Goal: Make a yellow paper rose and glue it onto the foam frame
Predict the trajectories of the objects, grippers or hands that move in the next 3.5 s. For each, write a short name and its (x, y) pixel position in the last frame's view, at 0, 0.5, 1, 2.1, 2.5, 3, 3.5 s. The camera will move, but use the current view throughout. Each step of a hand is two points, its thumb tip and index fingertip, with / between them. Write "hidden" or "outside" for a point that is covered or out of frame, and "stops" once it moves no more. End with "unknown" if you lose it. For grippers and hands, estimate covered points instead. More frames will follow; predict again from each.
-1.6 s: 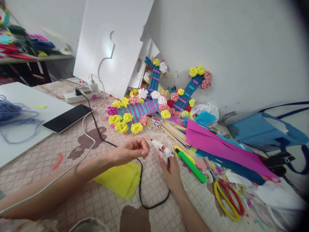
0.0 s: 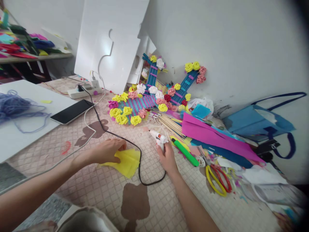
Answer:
folded yellow paper: (125, 162) (137, 151) (170, 155) (195, 142) stops
left hand: (118, 159)/(124, 153) (136, 155)/(135, 150) (174, 161)/(171, 156) (169, 160)/(167, 156) (162, 163)/(165, 162) (147, 161)/(150, 164) (145, 155)/(142, 155)
right hand: (158, 147)/(159, 139) (157, 146)/(159, 138) (168, 154)/(168, 147) (197, 134)/(196, 134) (160, 147)/(160, 146) (163, 144)/(163, 145) (164, 145)/(164, 139)

